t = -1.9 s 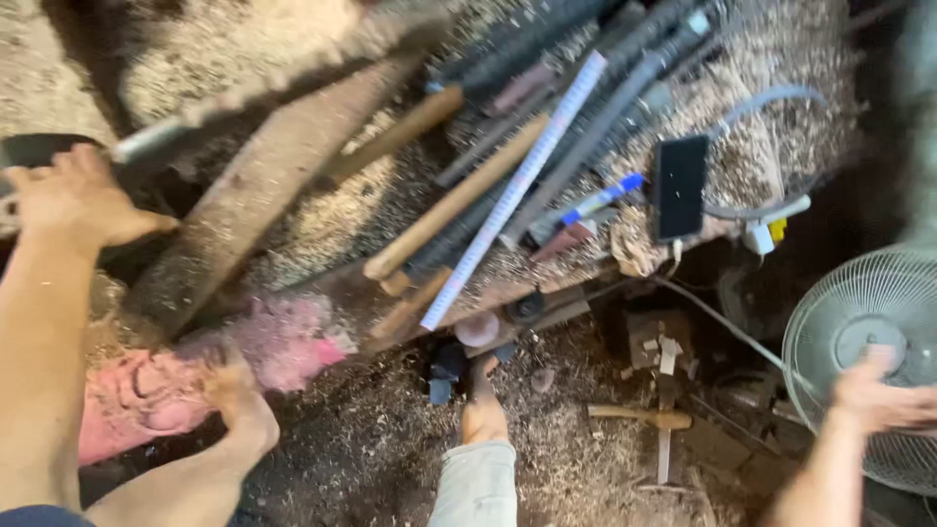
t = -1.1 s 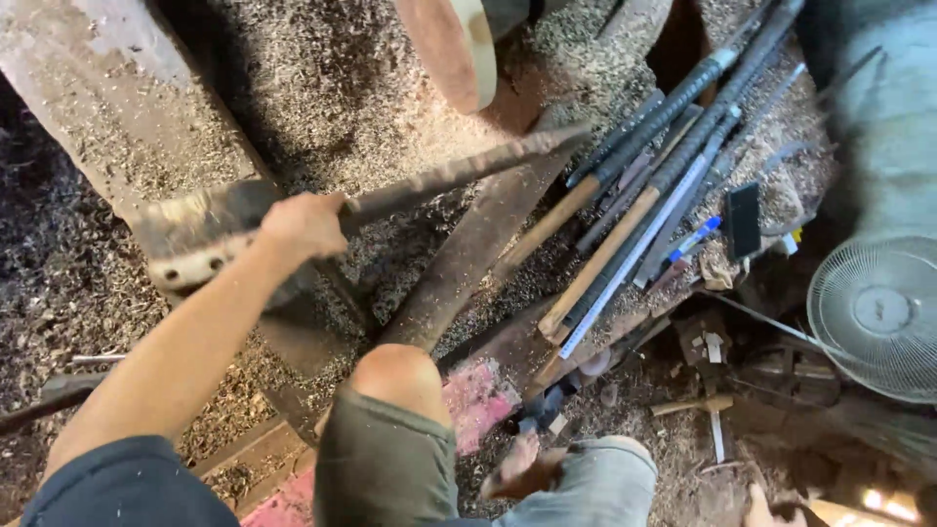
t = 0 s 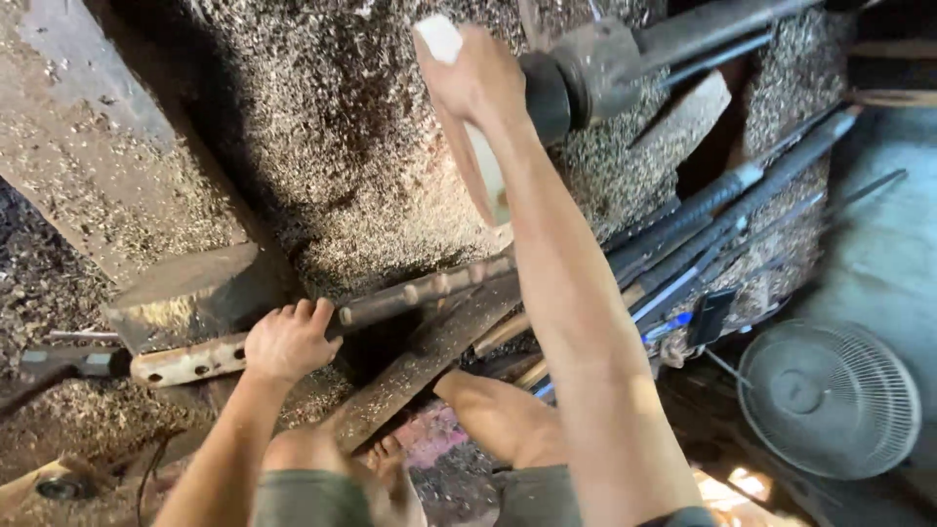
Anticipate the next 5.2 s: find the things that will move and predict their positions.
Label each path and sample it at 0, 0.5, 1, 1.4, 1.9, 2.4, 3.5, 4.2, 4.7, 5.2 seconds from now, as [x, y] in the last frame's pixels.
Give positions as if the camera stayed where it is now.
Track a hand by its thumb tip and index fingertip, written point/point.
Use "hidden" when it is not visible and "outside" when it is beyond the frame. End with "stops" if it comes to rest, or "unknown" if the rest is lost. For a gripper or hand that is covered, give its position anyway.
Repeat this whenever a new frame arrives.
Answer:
wooden tool rest with notched arm and block base: [344, 316] [341, 307] [336, 271] [381, 271] [377, 276] [360, 302] [360, 302] [357, 129] [235, 37] [295, 87]
long turning chisel with black-wrapped handle: [659, 242] [659, 242] [659, 242] [659, 242] [659, 242] [659, 242] [659, 242] [659, 242] [659, 242] [659, 283]
round wooden disc: [466, 124] [462, 104] [486, 57] stops
wide heavy wooden plank: [103, 154] [103, 154] [103, 154] [103, 154] [103, 154] outside [293, 115] stops
left hand: [340, 340]/[321, 304] [339, 327]/[318, 295] [325, 288]/[310, 260] [332, 256]/[336, 225] [57, 60]/outside [14, 10]/[37, 42] outside [372, 204]/[392, 165] [253, 79]/[269, 40] [273, 99]/[295, 67]
right hand: [433, 56]/[452, 36] [456, 97]/[475, 67] [485, 229]/[504, 217] [392, 235]/[430, 267] [386, 228]/[429, 269] [292, 353]/[280, 317] [344, 327]/[332, 317] [461, 329]/[472, 325] [543, 262]/[562, 266] [635, 316]/[645, 294]

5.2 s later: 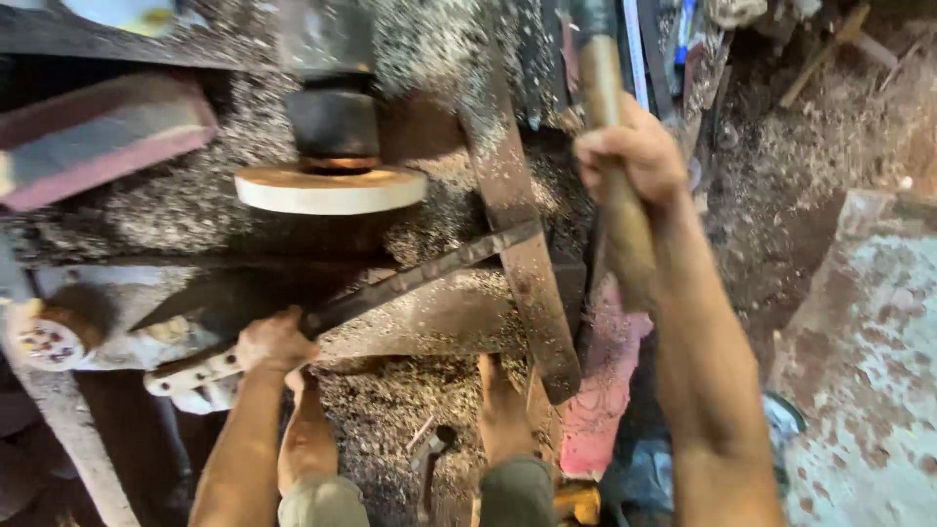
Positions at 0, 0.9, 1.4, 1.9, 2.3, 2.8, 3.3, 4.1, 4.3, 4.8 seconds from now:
wooden tool rest with notched arm and block base: [322, 318] [293, 287] [293, 287] [346, 272] [330, 266] [335, 264] [338, 265] stops
long turning chisel with black-wrapped handle: [600, 73] [546, 411] [540, 420] [542, 386] [505, 349] [493, 317] stops
left hand: [306, 349]/[300, 320] [314, 181]/[293, 182] [331, 202]/[293, 184] [377, 271]/[343, 267] [387, 247]/[433, 223] [420, 234]/[431, 209] [410, 238]/[427, 210] stops
right hand: [589, 151]/[590, 109] [542, 443]/[536, 406] [536, 463]/[533, 415] [542, 425]/[542, 368] [496, 380]/[511, 329] [479, 357]/[499, 296] [478, 354]/[492, 295] [488, 349]/[497, 291] stops

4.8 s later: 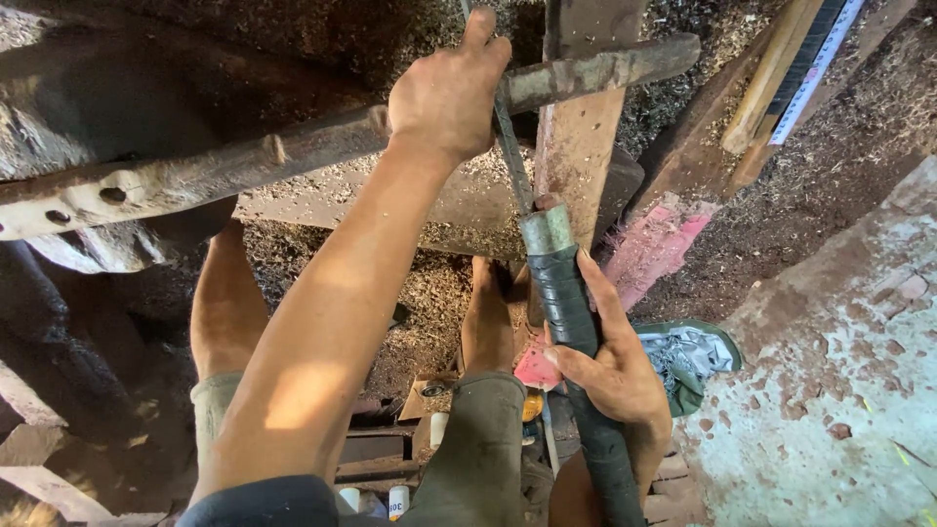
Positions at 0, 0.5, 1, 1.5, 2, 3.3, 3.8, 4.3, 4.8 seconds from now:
wooden tool rest with notched arm and block base: [322, 142] [326, 142] [327, 146] [378, 166] [430, 204] [422, 178] [443, 152] [444, 161] [461, 155]
long turning chisel with black-wrapped handle: [559, 281] [562, 280] [592, 302] [651, 405] [639, 382] [722, 376] [812, 328] [840, 275] [853, 305]
left hand: [461, 115]/[498, 56] [448, 110]/[488, 60] [463, 112]/[516, 56] [358, 202]/[337, 165] [435, 228]/[409, 193] [433, 214]/[396, 182] [452, 190]/[404, 139] [458, 195]/[411, 158] [465, 197]/[429, 182]
right hand: [551, 359]/[580, 263] [554, 356]/[582, 260] [585, 380]/[613, 277] [652, 502]/[668, 379] [648, 470]/[665, 360] [710, 449]/[751, 344] [825, 405]/[831, 275] [876, 358]/[843, 243] [892, 331]/[880, 262]

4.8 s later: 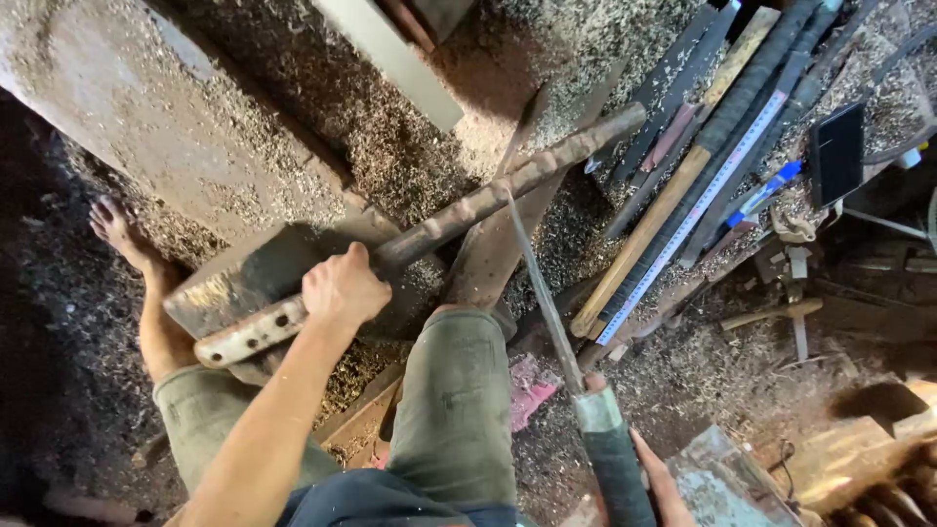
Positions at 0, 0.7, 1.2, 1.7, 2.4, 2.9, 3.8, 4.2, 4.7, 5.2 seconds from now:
wooden tool rest with notched arm and block base: [388, 258] [397, 247] [407, 252] [411, 254] [412, 254] [411, 255] [410, 245] stops
long turning chisel with black-wrapped handle: [611, 454] [509, 374] [504, 351] [506, 351] [511, 354] [515, 353] [499, 341] [475, 343] [471, 347] [478, 350]
left hand: [379, 287]/[356, 267] [429, 229]/[468, 172] [454, 225]/[472, 190] [443, 220]/[465, 189] [447, 221]/[464, 189] [445, 218]/[466, 187] [437, 210]/[463, 181] [437, 220]/[461, 178] stops
right hand: [626, 474]/[629, 428] [497, 441]/[533, 359] [486, 413]/[526, 339] [492, 414]/[527, 341] [497, 416]/[531, 342] [503, 418]/[534, 343] [480, 407]/[518, 335] [449, 405]/[497, 338] [444, 409]/[493, 342] [453, 414]/[498, 345]

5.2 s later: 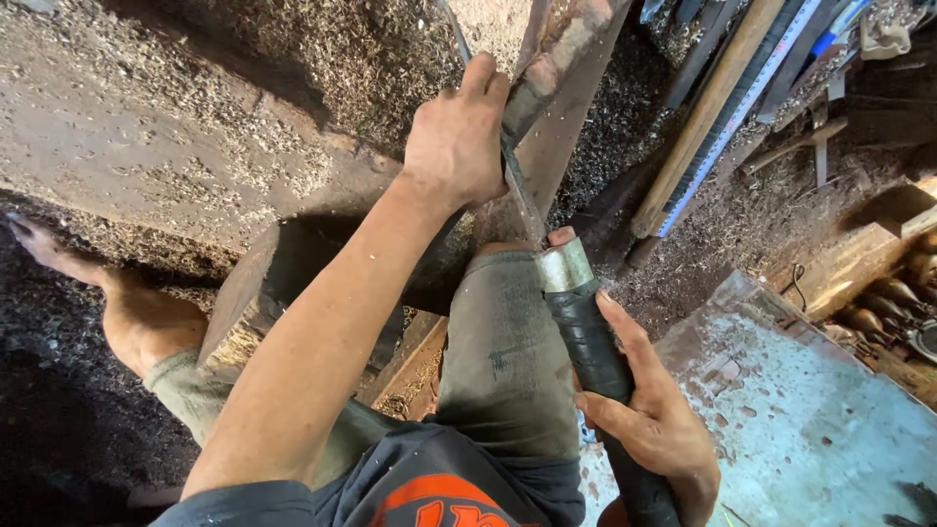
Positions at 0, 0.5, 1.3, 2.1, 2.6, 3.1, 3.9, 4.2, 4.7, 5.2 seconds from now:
left hand: [463, 165]/[486, 84] [460, 156]/[489, 87] [464, 154]/[483, 84] [466, 167]/[481, 83] [464, 164]/[484, 78] [461, 157]/[483, 85] [472, 159]/[486, 92] [476, 161]/[489, 98] [485, 172]/[483, 86] [483, 172]/[483, 80]
right hand: [580, 405]/[603, 303] [591, 403]/[606, 302] [587, 406]/[604, 304] [573, 414]/[597, 307] [583, 407]/[600, 303] [590, 405]/[602, 303] [611, 393]/[615, 295] [606, 399]/[614, 300] [578, 419]/[602, 312] [572, 413]/[596, 308]

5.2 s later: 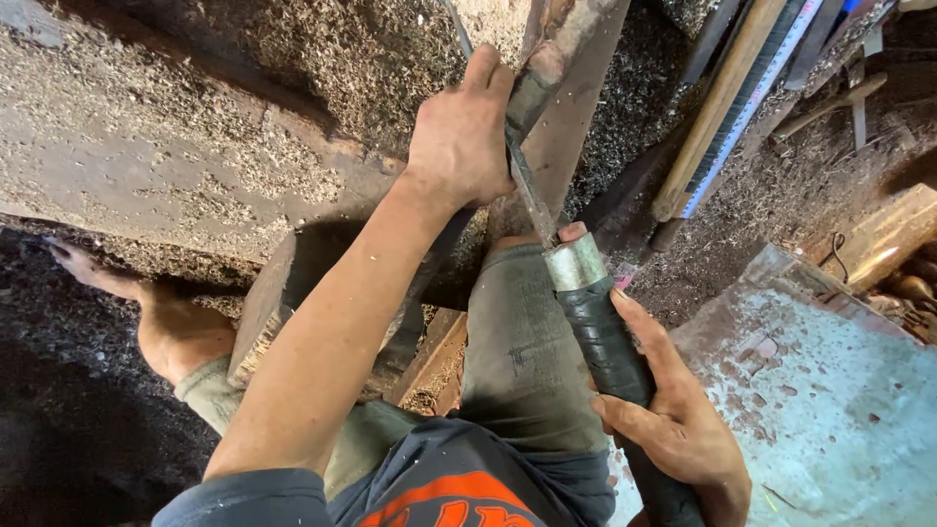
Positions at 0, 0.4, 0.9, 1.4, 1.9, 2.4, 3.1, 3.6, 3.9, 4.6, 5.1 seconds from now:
long turning chisel with black-wrapped handle: [593, 313] [592, 313] [600, 310] [610, 308] [616, 309] [622, 302] [619, 294] [627, 288] [629, 292] [639, 304] [616, 311]
left hand: [498, 170]/[493, 78] [496, 167]/[490, 76] [482, 160]/[491, 76] [475, 158]/[494, 84] [483, 159]/[501, 81] [484, 156]/[501, 86] [491, 153]/[504, 81] [507, 152]/[511, 80] [492, 163]/[480, 89] outside [492, 178]/[493, 76]
right hand: [596, 409]/[618, 302] [598, 407]/[617, 303] [611, 405]/[623, 300] [625, 398]/[631, 296] [631, 395]/[635, 294] [639, 386]/[641, 287] [638, 374]/[635, 278] [646, 364]/[641, 270] [656, 356]/[655, 259] [692, 385]/[654, 291] [645, 417]/[641, 308]

